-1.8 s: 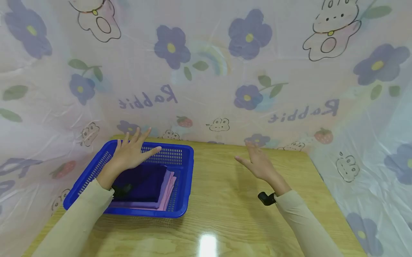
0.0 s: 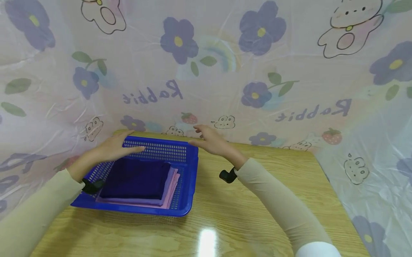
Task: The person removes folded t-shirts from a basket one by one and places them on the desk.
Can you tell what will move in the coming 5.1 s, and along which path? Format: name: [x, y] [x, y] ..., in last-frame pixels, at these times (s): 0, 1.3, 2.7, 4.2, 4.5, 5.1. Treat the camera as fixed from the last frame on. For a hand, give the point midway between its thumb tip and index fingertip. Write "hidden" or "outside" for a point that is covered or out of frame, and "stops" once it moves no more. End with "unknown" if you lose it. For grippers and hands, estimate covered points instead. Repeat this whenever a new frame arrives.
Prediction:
dark purple folded t-shirt: [136, 178] [136, 178] [136, 178] [138, 168] [142, 165] [152, 158]
left hand: [139, 139] [122, 162] [118, 172] [115, 156] [119, 152] [128, 147]
right hand: [192, 133] [167, 164] [165, 167] [165, 161] [173, 157] [181, 151]

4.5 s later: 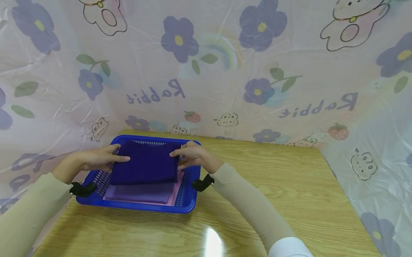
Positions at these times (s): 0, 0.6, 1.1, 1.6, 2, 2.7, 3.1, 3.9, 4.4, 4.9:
dark purple folded t-shirt: [145, 163] [154, 157] [167, 154] [182, 151] [192, 150] [207, 149] [217, 148] [237, 148] [246, 147] [250, 146]
left hand: [124, 151] [131, 146] [143, 143] [157, 140] [170, 139] [185, 137] [194, 136] [218, 137] [226, 139] [232, 139]
right hand: [176, 156] [183, 149] [191, 145] [210, 143] [218, 140] [236, 140] [242, 141] [263, 141] [270, 138] [272, 140]

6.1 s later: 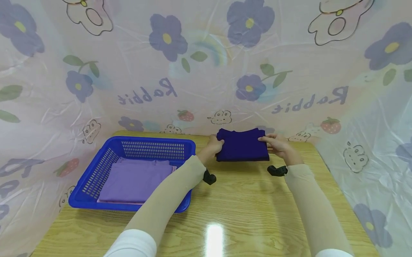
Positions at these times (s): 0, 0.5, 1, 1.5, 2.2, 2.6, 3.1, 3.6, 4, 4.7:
dark purple folded t-shirt: [242, 146] [240, 149] [238, 150] [237, 151] stops
left hand: [220, 138] [217, 140] [217, 142] [218, 147] [220, 143] [227, 133] [225, 127] [221, 124] [209, 123] [188, 123]
right hand: [260, 138] [262, 141] [258, 143] [254, 146] [258, 148] [255, 137] [250, 131] [240, 129] [227, 128] [201, 129]

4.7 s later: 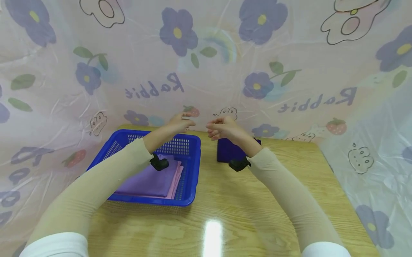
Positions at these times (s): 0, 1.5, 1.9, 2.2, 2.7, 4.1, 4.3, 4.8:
lavender folded t-shirt: [149, 179] [149, 179] [149, 179] [149, 179] [149, 179] [138, 174] stops
left hand: [195, 119] [146, 132] [135, 138] [130, 143] [128, 154] [124, 162] [125, 162] [128, 163]
right hand: [208, 125] [174, 150] [173, 154] [173, 155] [172, 157] [173, 159] [173, 159] [170, 164]

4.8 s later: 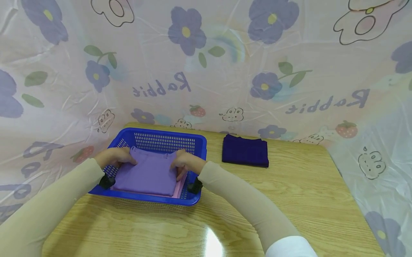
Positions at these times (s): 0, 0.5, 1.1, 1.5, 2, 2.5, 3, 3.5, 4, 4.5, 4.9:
lavender folded t-shirt: [147, 171] [147, 172] [149, 166] [149, 168] [151, 170] [151, 171] [151, 170] [151, 165] [158, 162] [168, 165] [174, 167]
left hand: [134, 161] [132, 159] [135, 156] [134, 158] [134, 160] [134, 160] [134, 160] [137, 155] [140, 152] [149, 154] [155, 156]
right hand: [175, 163] [172, 170] [176, 161] [175, 161] [176, 162] [177, 162] [176, 164] [179, 158] [189, 153] [199, 156] [206, 158]

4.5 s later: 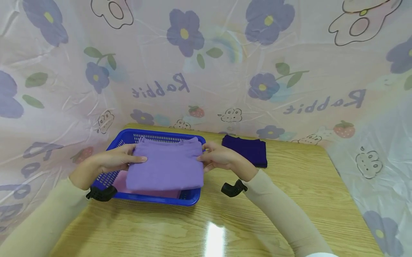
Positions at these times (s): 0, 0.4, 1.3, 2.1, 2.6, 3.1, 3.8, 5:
lavender folded t-shirt: [167, 165] [173, 167] [204, 169] [236, 176] [249, 179] [257, 182] [257, 186] [253, 190]
left hand: [148, 154] [154, 156] [181, 154] [212, 159] [224, 160] [231, 166] [231, 171] [230, 176]
right hand: [198, 156] [205, 158] [238, 160] [270, 170] [282, 175] [287, 178] [283, 182] [277, 185]

